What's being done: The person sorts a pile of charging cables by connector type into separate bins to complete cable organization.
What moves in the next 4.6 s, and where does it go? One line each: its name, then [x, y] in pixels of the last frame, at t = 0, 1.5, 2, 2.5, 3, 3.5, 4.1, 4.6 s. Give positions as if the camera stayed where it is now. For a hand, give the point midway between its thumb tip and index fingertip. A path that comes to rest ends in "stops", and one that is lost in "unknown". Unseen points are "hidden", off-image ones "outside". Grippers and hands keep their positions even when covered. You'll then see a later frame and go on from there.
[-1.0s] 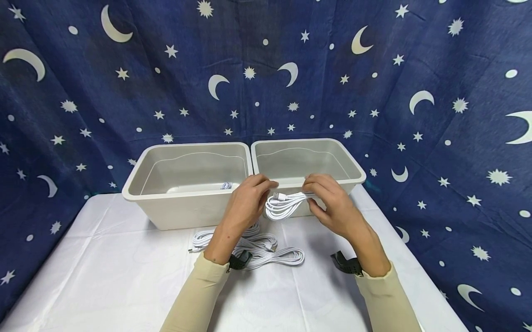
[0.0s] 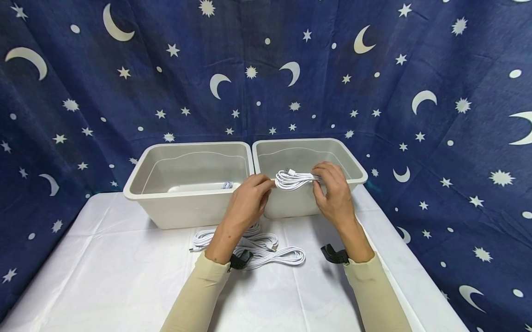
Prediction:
right hand: [316, 177] [295, 201] [285, 223] [281, 243] [281, 255] [277, 262] stops

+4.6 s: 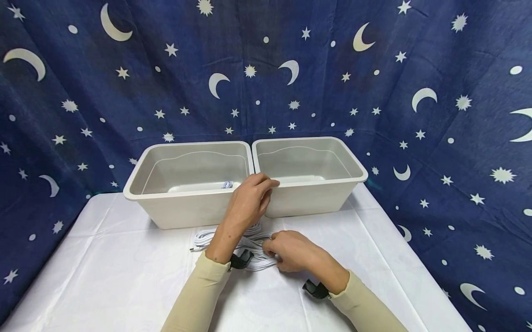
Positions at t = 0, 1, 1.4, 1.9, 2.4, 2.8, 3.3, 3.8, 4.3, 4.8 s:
coiled white charging cable: [266, 260] [271, 262] [279, 251] [290, 239] [298, 223] [301, 205] [302, 188] [308, 175] [310, 172] hidden
right hand: [280, 260] [285, 256] [291, 247] [302, 235] [308, 219] [311, 200] [315, 182] [323, 172] stops

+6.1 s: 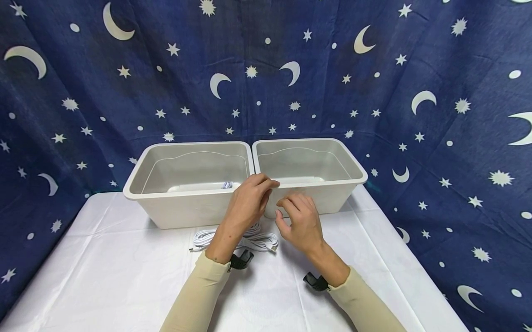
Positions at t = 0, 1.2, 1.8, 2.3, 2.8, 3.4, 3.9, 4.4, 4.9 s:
coiled white charging cable: [252, 243] [252, 243] [246, 244] [246, 244] [247, 244] [249, 245] [251, 247] [259, 255] [270, 253]
coiled white charging cable: [212, 238] [212, 238] [212, 238] [212, 238] [213, 238] [212, 244] [231, 242] [250, 240] [256, 251]
right hand: [280, 208] [251, 238] [254, 248] [253, 247] [255, 246] [263, 249] [262, 252] [275, 258] [290, 247]

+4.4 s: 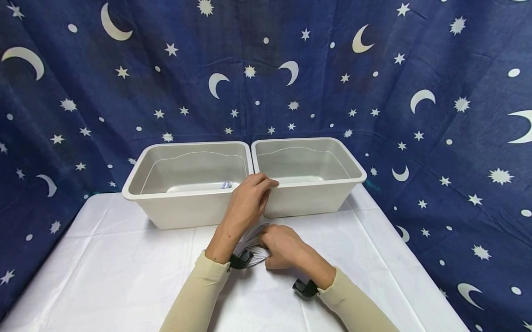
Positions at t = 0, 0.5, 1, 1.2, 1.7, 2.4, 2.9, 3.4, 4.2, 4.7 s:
coiled white charging cable: [258, 255] [270, 252] [277, 251] [281, 249] [293, 231] [298, 206] [301, 187] [303, 180] [302, 176] [290, 179]
coiled white charging cable: [249, 240] [255, 251] [261, 252] stops
right hand: [274, 258] [289, 247] [295, 245] [298, 244] [306, 228] [309, 202] [313, 184] [316, 179] [315, 183] [286, 214]

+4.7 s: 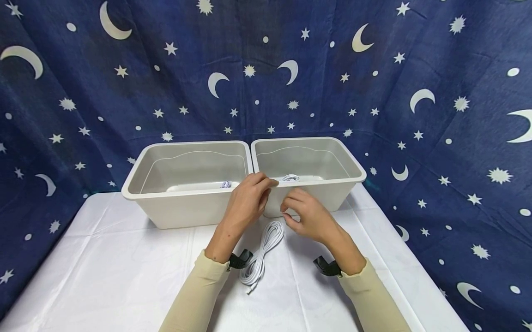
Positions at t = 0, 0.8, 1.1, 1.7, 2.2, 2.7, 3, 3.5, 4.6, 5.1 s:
coiled white charging cable: [262, 252] [262, 252] [262, 252] [261, 254] [261, 254] [268, 247] [275, 241] [285, 228] [297, 196] [306, 181]
right hand: [286, 214] [267, 244] [265, 248] [264, 254] [268, 256] [272, 247] [277, 241] [288, 231] [301, 197] [312, 181]

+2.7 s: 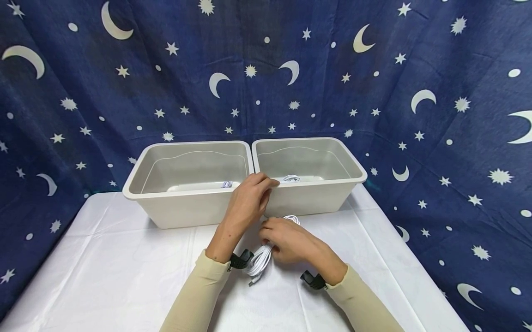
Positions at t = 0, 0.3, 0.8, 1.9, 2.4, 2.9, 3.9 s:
coiled white charging cable: [269, 247] [276, 242] [286, 228] [298, 196] [307, 181] [311, 177] [301, 179]
right hand: [272, 248] [278, 241] [289, 231] [302, 197] [313, 181] stops

